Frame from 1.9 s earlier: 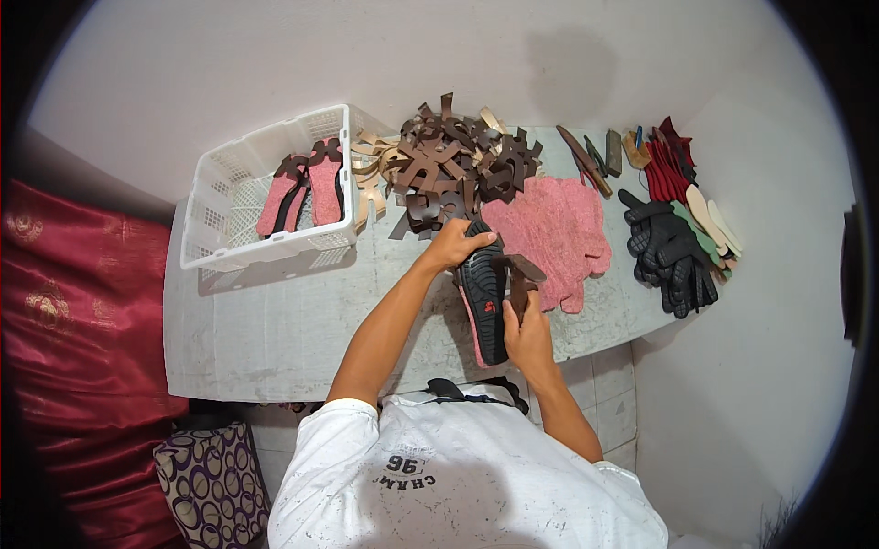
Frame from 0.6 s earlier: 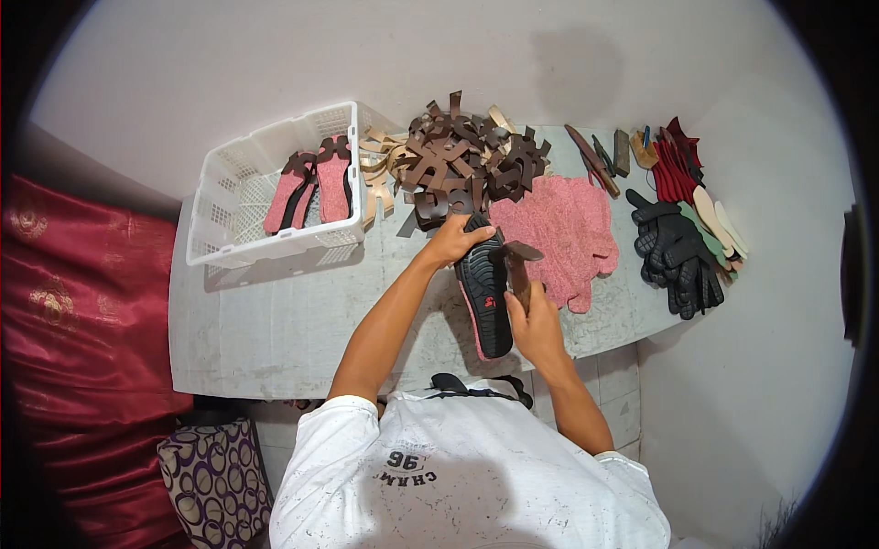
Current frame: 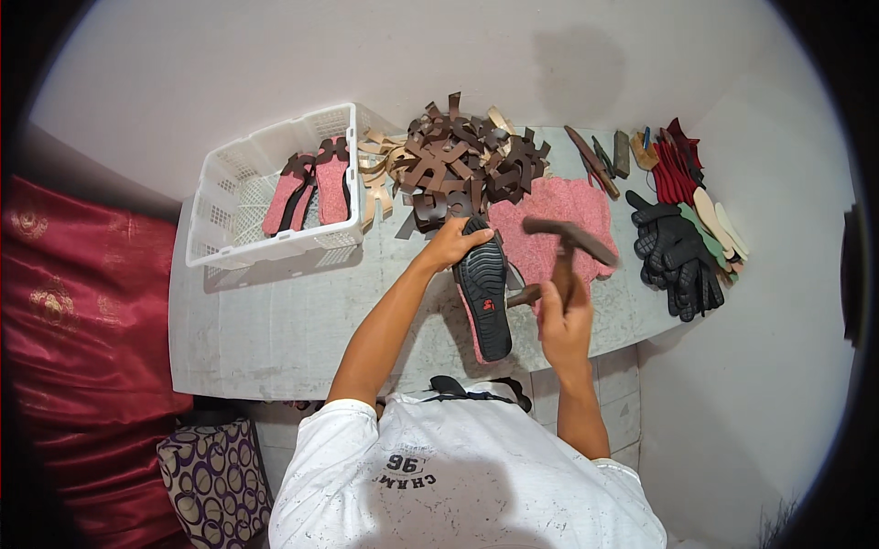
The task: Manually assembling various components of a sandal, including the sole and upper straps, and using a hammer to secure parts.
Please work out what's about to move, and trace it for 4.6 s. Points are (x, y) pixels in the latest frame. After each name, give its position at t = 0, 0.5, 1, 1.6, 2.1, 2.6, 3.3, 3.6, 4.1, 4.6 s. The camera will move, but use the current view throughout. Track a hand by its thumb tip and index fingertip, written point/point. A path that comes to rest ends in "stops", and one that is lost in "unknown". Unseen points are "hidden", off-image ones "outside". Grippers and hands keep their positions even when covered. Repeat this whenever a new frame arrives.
pink sandal with black sole and brown strap: (483, 290) (485, 289) (487, 289) (486, 283) (486, 281) (485, 280) (489, 275) (487, 264) (479, 255) (478, 252)
hammer with wooden handle: (566, 257) (566, 259) (561, 271) (514, 287) (505, 295) (498, 299) (546, 276) (511, 281) (515, 283) (522, 278)
left hand: (494, 231)/(491, 239) (493, 232)/(491, 239) (495, 231)/(493, 238) (501, 232)/(499, 239) (501, 231)/(500, 238) (500, 232)/(499, 238) (496, 215)/(494, 221) (497, 205)/(496, 211) (486, 196)/(484, 200) (481, 194)/(479, 200)
right hand: (539, 289)/(546, 284) (538, 292)/(544, 292) (531, 299)/(536, 298) (510, 309)/(519, 303) (500, 313)/(510, 314) (496, 321)/(508, 317) (522, 308)/(531, 303) (506, 309)/(519, 311) stops

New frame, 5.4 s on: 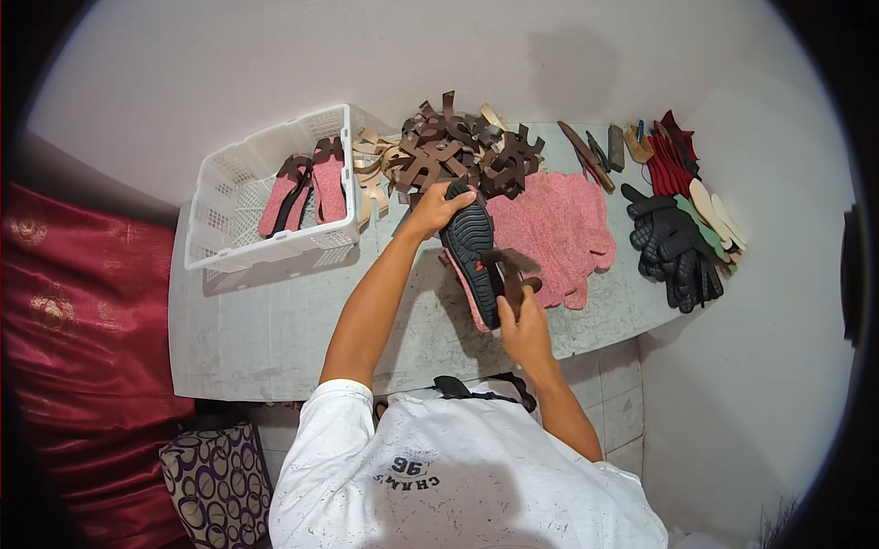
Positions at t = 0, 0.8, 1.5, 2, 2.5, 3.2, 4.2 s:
pink sandal with black sole and brown strap: (472, 253) (473, 245) (469, 230) (463, 230) (454, 226) (463, 224) (468, 237)
left hand: (475, 194)/(474, 199) (474, 184)/(472, 189) (470, 170)/(469, 173) (459, 169)/(458, 171) (449, 164)/(450, 165) (459, 162)/(460, 164) (467, 177)/(467, 181)
right hand: (506, 298)/(516, 295) (508, 306)/(518, 301) (507, 308)/(515, 305) (511, 308)/(519, 303) (513, 316)/(517, 300) (507, 315)/(515, 302) (504, 311)/(517, 315)

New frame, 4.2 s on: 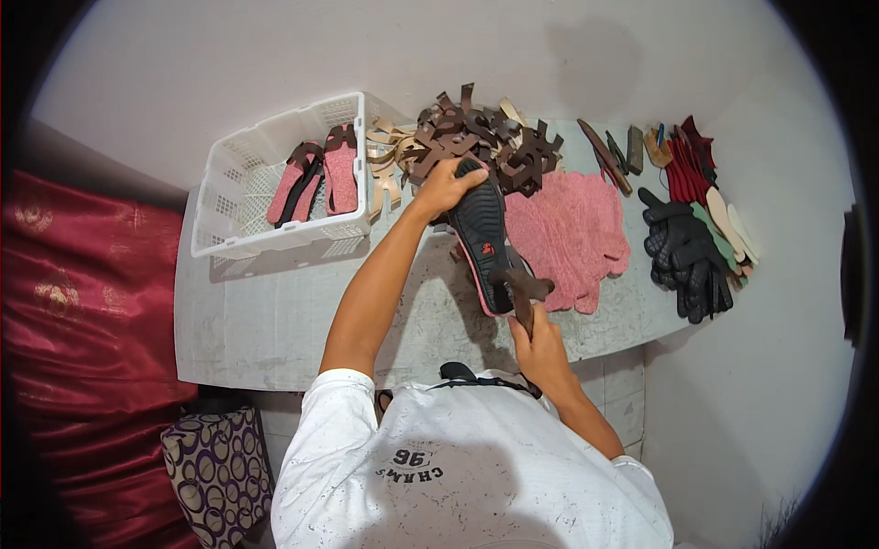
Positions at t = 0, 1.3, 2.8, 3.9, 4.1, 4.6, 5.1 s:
pink sandal with black sole and brown strap: (482, 236) (479, 232) (484, 246) (492, 259) (491, 265) (494, 270) (496, 272)
hammer with wooden handle: (521, 294) (550, 304) (523, 301) (528, 292) (545, 274) (548, 273) (561, 272)
left hand: (484, 174)/(483, 178) (477, 169)/(477, 170) (488, 184)/(486, 186) (497, 198)/(494, 201) (494, 201)/(490, 205) (497, 207)/(495, 210) (497, 212)/(496, 216)
right hand: (514, 316)/(527, 320) (535, 324)/(548, 309) (518, 327)/(529, 306) (522, 314)/(534, 307) (535, 306)/(541, 301) (533, 301)/(539, 295) (541, 300)/(544, 295)

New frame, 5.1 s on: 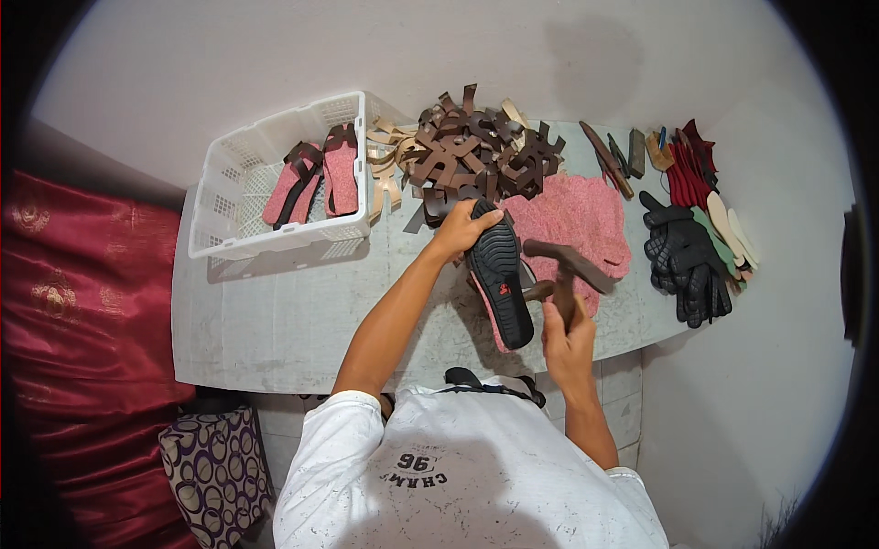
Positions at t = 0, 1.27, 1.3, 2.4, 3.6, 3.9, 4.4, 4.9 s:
hammer with wooden handle: (566, 277) (536, 271) (540, 266) (562, 264) (521, 285) (529, 311) (526, 308) (519, 277)
right hand: (545, 305)/(548, 299) (530, 298)/(534, 292) (533, 297)/(536, 292) (528, 295)/(534, 294) (519, 317)/(528, 308) (525, 334)/(532, 322) (525, 327)/(533, 310) (517, 298)/(529, 296)

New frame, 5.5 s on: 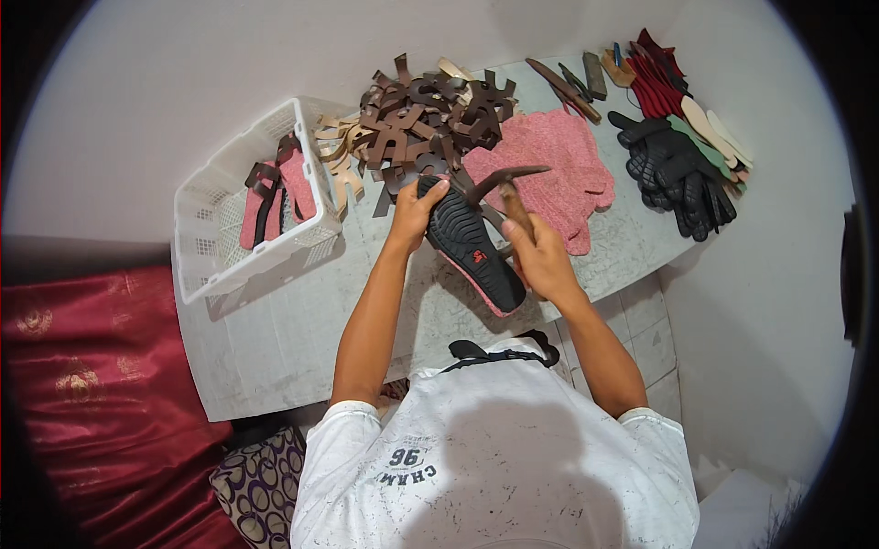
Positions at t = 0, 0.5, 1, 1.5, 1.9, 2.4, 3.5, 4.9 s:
pink sandal with black sole and brown strap: (468, 247) (461, 246) (462, 245) (476, 244) (480, 245) (480, 233) (499, 162) (381, 210)
hammer with wooden handle: (510, 196) (489, 211) (491, 236) (510, 259) stops
left hand: (446, 181)/(449, 182) (421, 191)/(429, 192) (436, 187)/(437, 188) (466, 193)/(460, 191) (481, 196)/(474, 194) (479, 203)/(466, 181) (506, 221)/(507, 218) (392, 249)/(359, 228)
right hand: (509, 228)/(518, 234) (500, 237)/(510, 226) (496, 225)/(501, 215) (454, 185)/(452, 177) (469, 187)/(473, 181) (474, 172)/(479, 168) (519, 110)/(512, 105) (398, 161)/(382, 131)

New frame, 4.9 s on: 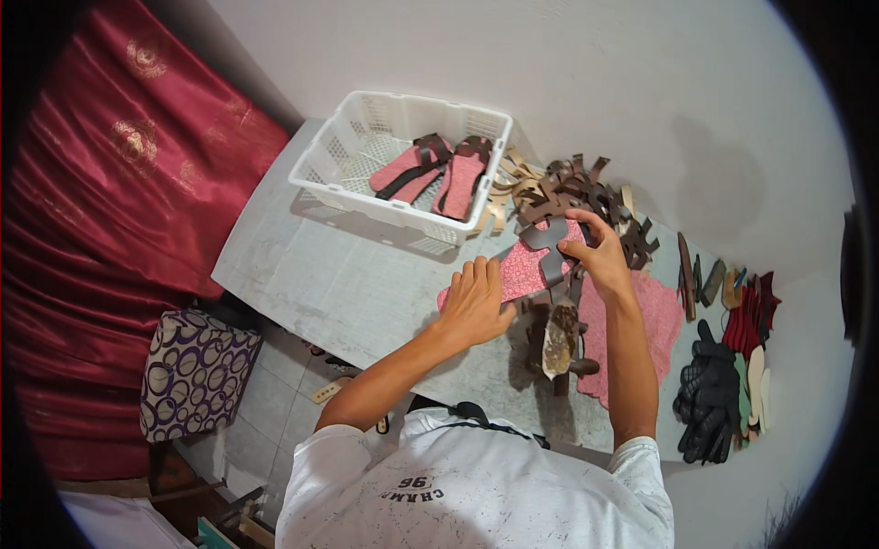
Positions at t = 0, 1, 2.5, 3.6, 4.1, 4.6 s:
pink sandal with black sole and brown strap: (522, 268) (417, 166) (421, 189) (423, 191) stops
left hand: (503, 300)/(495, 265) (410, 172)/(404, 173) (420, 187)/(409, 194) (426, 200)/(429, 178) (422, 210)/(432, 186) (423, 212)/(435, 186)
right hand: (563, 247)/(568, 215) (445, 139)/(455, 123) (444, 153)/(452, 140) (447, 149)/(445, 143) (448, 158)/(450, 161) (453, 163)/(451, 164)

